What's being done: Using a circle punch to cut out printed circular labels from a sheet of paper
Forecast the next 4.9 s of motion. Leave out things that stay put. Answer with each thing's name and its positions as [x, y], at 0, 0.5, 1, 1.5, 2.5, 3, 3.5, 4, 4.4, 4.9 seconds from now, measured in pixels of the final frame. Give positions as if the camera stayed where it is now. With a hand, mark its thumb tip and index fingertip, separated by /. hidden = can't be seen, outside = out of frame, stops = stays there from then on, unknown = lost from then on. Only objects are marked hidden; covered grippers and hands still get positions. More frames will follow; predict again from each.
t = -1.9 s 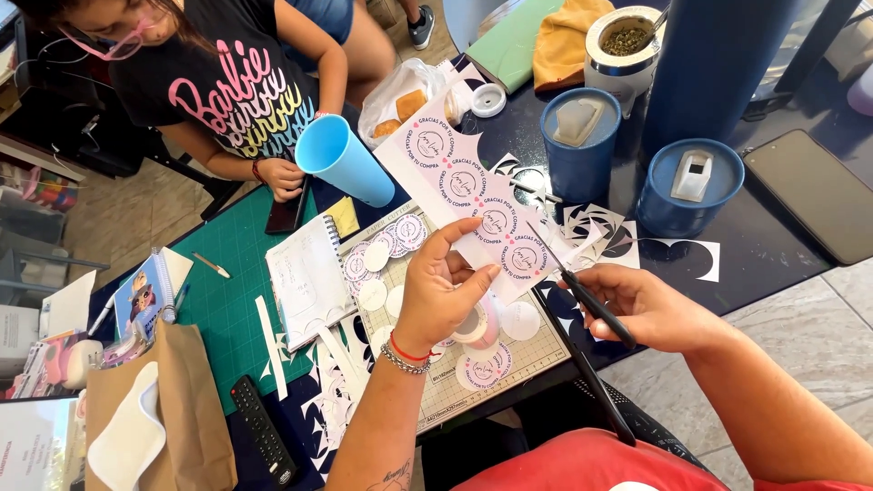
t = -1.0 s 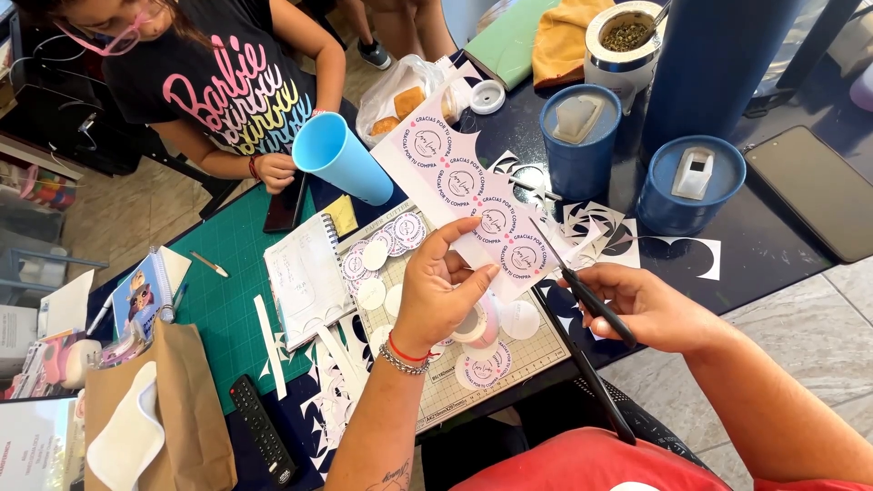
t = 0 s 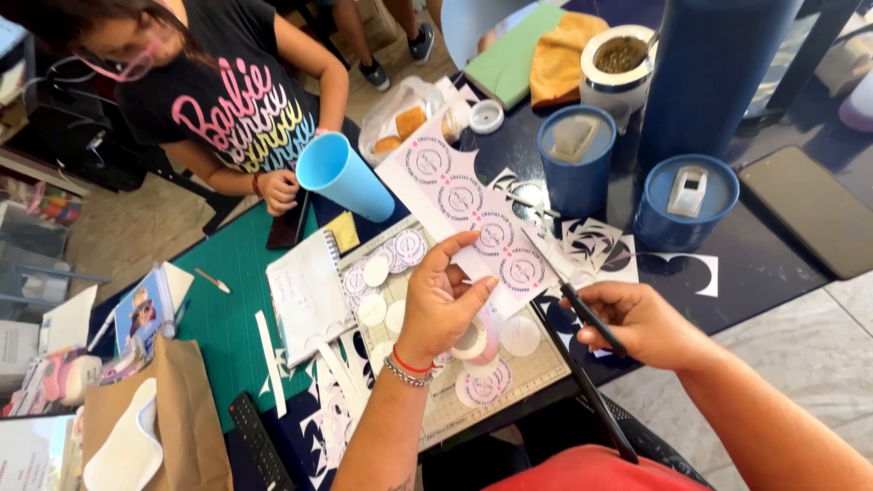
strip of printed circular labels: [473, 215] [489, 227] [492, 231] [506, 241] [519, 255] [519, 281] [523, 286] [532, 297] [532, 296] [507, 280]
black-handled scissors: [570, 295] [572, 299] [572, 300] [571, 293] [569, 288] [559, 286] [559, 287] [560, 273] [558, 269] [556, 257]
left hand: [492, 284]/[475, 238] [507, 295]/[496, 247] [513, 295]/[498, 234] [522, 306]/[514, 244] [526, 321]/[524, 260] [506, 276]/[489, 223] [512, 287]/[494, 231] [523, 298]/[507, 241] [522, 298]/[506, 241] [489, 280]/[478, 244]
right hand: [577, 339]/[569, 307] [567, 326]/[558, 299] [559, 326]/[557, 298] [555, 321]/[553, 294] [545, 308]/[544, 287] [539, 313]/[538, 292] [537, 314]/[539, 293] [540, 301]/[540, 281] [540, 301]/[541, 283] [549, 286]/[561, 255]

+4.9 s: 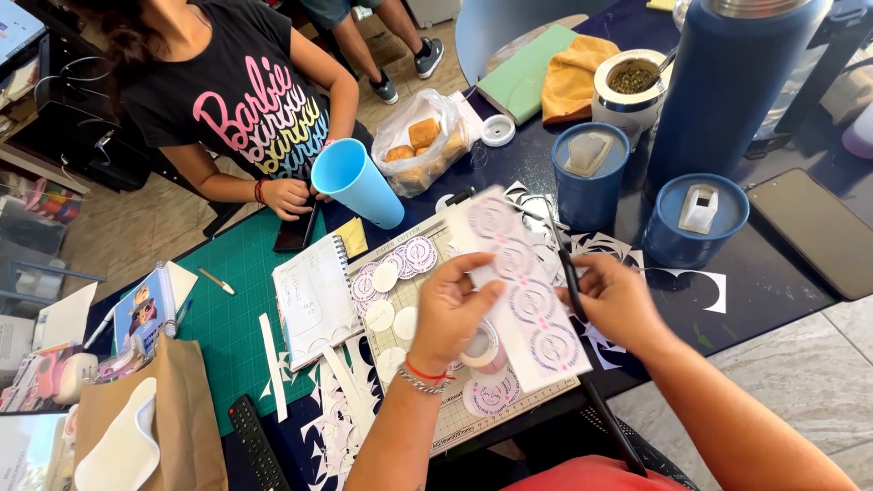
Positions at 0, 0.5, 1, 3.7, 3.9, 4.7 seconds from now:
strip of printed circular labels: [520, 285] [370, 286] [323, 262] hidden hidden [336, 225]
pink and white circle punch: [482, 346] [482, 346] [482, 346] [435, 276] [436, 269] [483, 265]
left hand: [502, 284]/[492, 249] [371, 300]/[355, 283] [350, 299]/[336, 291] unknown
right hand: [558, 294]/[571, 265] [583, 286]/[586, 267] [511, 329]/[503, 284] [461, 247]/[456, 259] [472, 238]/[462, 244] [503, 254]/[505, 231]

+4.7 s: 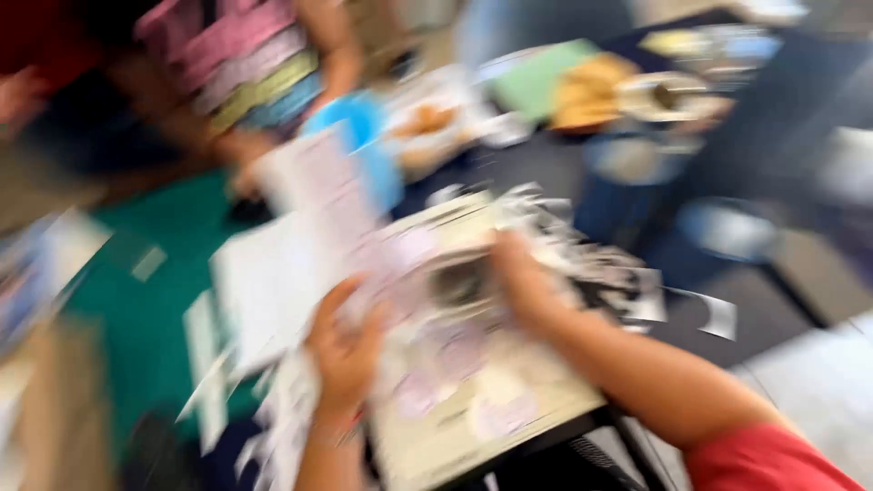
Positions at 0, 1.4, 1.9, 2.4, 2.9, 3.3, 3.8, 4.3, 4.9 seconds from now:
strip of printed circular labels: [331, 215] [379, 251] [380, 254] [382, 256] stops
pink and white circle punch: [467, 284] [443, 316] [443, 317] stops
left hand: [388, 315]/[356, 285] [409, 363]/[394, 294] [415, 361]/[397, 294] [403, 359]/[398, 299] [407, 362]/[394, 296] stops
right hand: [496, 271]/[497, 248] [451, 277]/[440, 266] [452, 274]/[444, 272] [454, 276]/[447, 274] stops

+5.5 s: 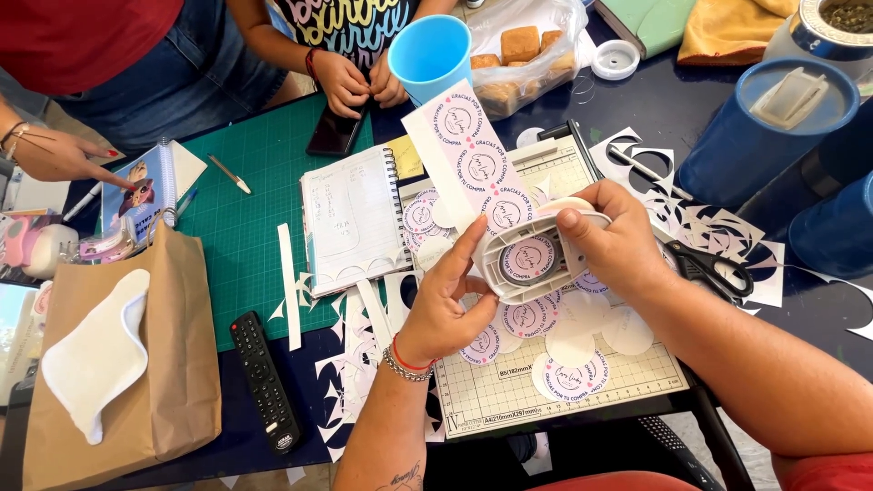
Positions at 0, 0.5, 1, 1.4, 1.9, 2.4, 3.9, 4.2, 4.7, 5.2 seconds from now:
strip of printed circular labels: [480, 179] [395, 144] [344, 200] [351, 189] [320, 192] [386, 182] [513, 187] stops
pink and white circle punch: [537, 254] [484, 189] [414, 166] [418, 169] [462, 183] [556, 180] [553, 250] stops
left hand: [495, 297]/[482, 220] [447, 259]/[404, 192] [394, 227]/[374, 197] [402, 228]/[378, 197] [377, 227]/[350, 213] [411, 235]/[397, 206] [510, 297]/[502, 223] stops
right hand: [557, 210]/[566, 211] [492, 175]/[526, 137] [425, 209]/[415, 123] [432, 215]/[404, 115] [478, 192]/[486, 109] [605, 137]/[590, 147] [581, 202]/[567, 201] stops

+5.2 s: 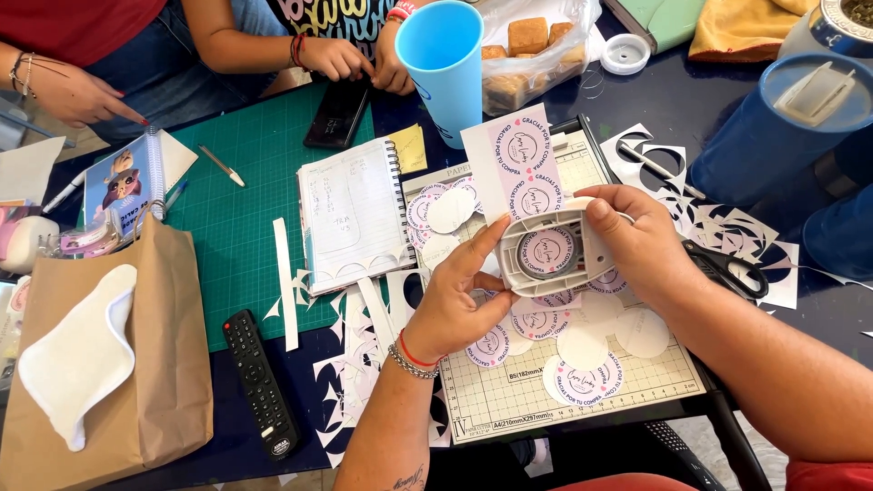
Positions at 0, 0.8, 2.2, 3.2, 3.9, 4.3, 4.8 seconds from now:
strip of printed circular labels: [517, 180] [517, 180] [529, 185] [579, 253] [542, 217] [532, 211] [510, 183]
pink and white circle punch: [555, 248] [555, 248] [569, 258] [636, 250] [616, 230] [608, 230] [585, 228]
left hand: [513, 297]/[506, 218] [513, 296]/[505, 217] [521, 300]/[517, 233] [531, 295]/[558, 290] [520, 277]/[541, 261] [516, 279]/[532, 258] [511, 279]/[511, 229]
right hand: [588, 203]/[574, 203] [585, 203]/[572, 202] [614, 200]/[606, 208] [706, 285]/[649, 226] [594, 268]/[601, 186] [583, 268]/[598, 190] [582, 241]/[591, 186]

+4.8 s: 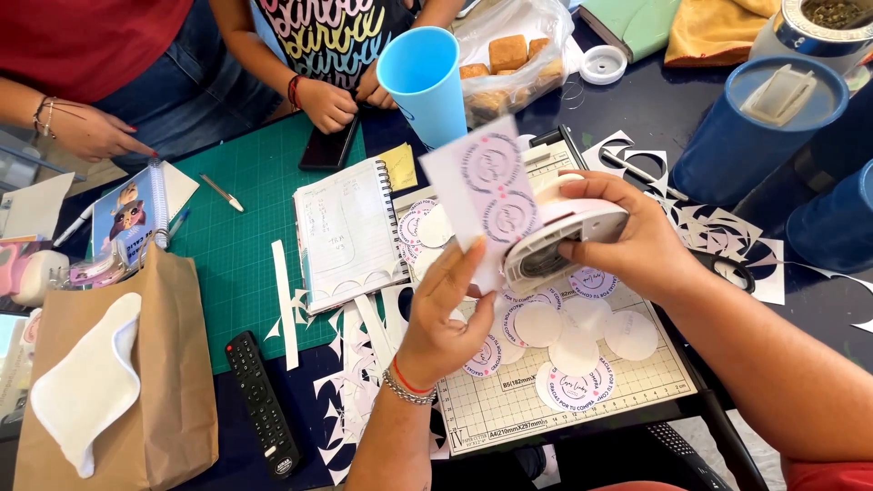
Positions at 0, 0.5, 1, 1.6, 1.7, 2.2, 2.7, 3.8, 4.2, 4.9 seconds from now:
strip of printed circular labels: [484, 199] [471, 214] [522, 207] [511, 205] [511, 205] [519, 204] stops
pink and white circle punch: [562, 237] [575, 213] [559, 237] [546, 241] stops
left hand: [493, 290]/[485, 243] [466, 274]/[459, 245] [497, 285]/[493, 241] [494, 284]/[466, 234] [495, 284]/[467, 233] [496, 285]/[470, 236] [497, 287]/[472, 241] [498, 288]/[474, 241] stops
right hand: [559, 250]/[565, 196] [576, 214]/[590, 174] [559, 238]/[583, 196] [553, 245]/[577, 192] [555, 242]/[577, 193] [561, 233]/[573, 197] [571, 225]/[564, 202] [569, 224]/[566, 209] [567, 226]/[567, 211] [581, 218]/[588, 205]

